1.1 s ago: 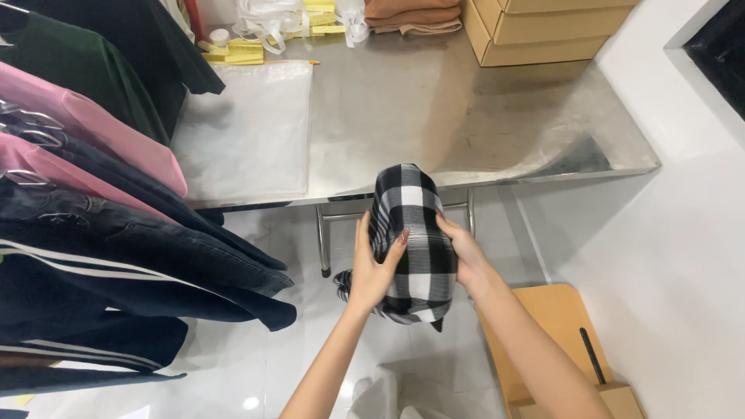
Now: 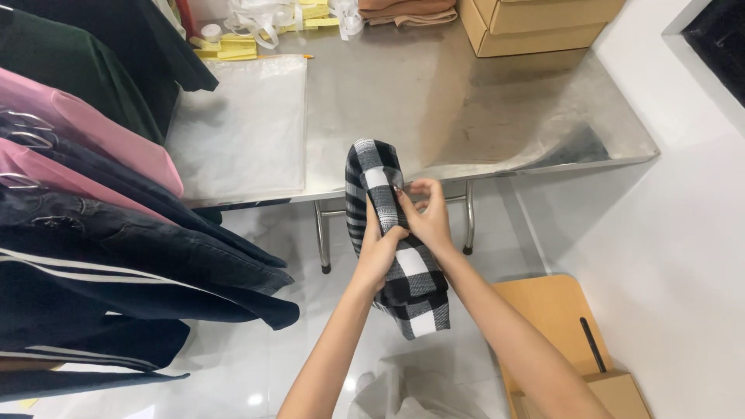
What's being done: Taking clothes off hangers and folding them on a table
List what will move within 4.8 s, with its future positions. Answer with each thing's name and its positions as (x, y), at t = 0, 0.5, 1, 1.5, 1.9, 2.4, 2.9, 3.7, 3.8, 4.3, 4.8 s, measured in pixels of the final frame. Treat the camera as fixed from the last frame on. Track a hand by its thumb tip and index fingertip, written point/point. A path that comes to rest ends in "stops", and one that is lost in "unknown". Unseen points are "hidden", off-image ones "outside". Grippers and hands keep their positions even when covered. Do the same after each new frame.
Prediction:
black and white plaid garment: (396, 239) (409, 233) (407, 232) (402, 237) (415, 234) (405, 242) (405, 259) (368, 232) (369, 227) (330, 170) (389, 114)
left hand: (413, 229)/(370, 184) (395, 201)/(369, 189) (375, 187)/(383, 176) (372, 192)/(394, 188) (409, 200)/(379, 188) (379, 190)/(381, 185) (384, 193)/(362, 188) (336, 166)/(288, 153) (337, 157)/(285, 145) (289, 105)/(239, 109) (380, 82)/(314, 64)
right hand: (398, 190)/(412, 181) (423, 191)/(408, 199) (398, 193)/(403, 187) (408, 187)/(405, 181) (427, 192)/(411, 203) (390, 221)/(404, 206) (411, 222)/(400, 231) (488, 201)/(444, 189) (425, 237)/(417, 212) (457, 204)/(465, 195) (469, 108)/(415, 151)

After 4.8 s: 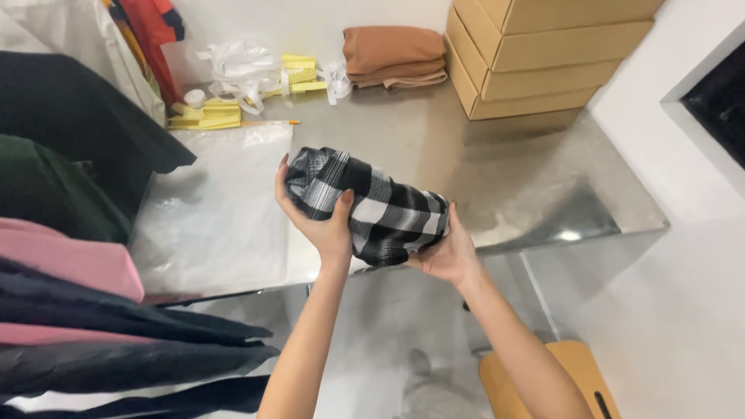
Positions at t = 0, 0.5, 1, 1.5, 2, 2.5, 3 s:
black and white plaid garment: (367, 207) (382, 179) (400, 134) (403, 121) stops
left hand: (353, 188)/(279, 167) (294, 158)/(318, 126) (344, 115)/(362, 120) (368, 125)/(349, 125) (367, 114)/(366, 112) (394, 110)/(393, 101) (399, 129)/(391, 106)
right hand: (455, 194)/(400, 235) (439, 174)/(428, 178) (448, 135)/(449, 128) (444, 112)/(455, 100) (450, 117)/(457, 115) (424, 108)/(433, 97) (422, 119)/(430, 102)

